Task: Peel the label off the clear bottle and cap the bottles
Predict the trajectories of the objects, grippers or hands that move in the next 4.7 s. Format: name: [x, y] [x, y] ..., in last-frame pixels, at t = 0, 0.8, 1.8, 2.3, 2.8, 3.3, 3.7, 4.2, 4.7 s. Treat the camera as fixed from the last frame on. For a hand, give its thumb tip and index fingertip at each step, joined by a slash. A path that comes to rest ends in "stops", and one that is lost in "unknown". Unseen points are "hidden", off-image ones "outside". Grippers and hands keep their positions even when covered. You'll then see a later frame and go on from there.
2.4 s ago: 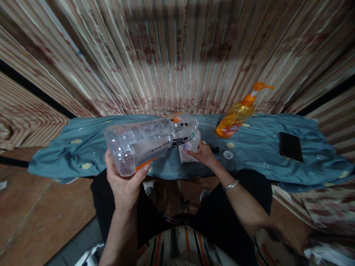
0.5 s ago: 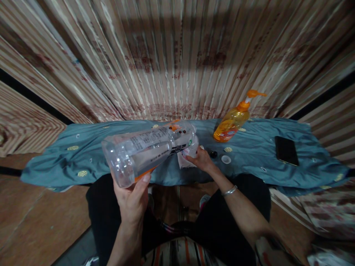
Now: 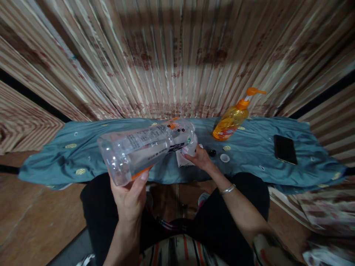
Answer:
left hand: [151, 168]/[121, 145] [154, 164]/[123, 142] [152, 160]/[128, 139] [151, 159]/[126, 138] [153, 159]/[131, 139] [151, 158]/[137, 149] [150, 158]/[132, 143] [150, 158]/[131, 141] [150, 159]/[137, 154]

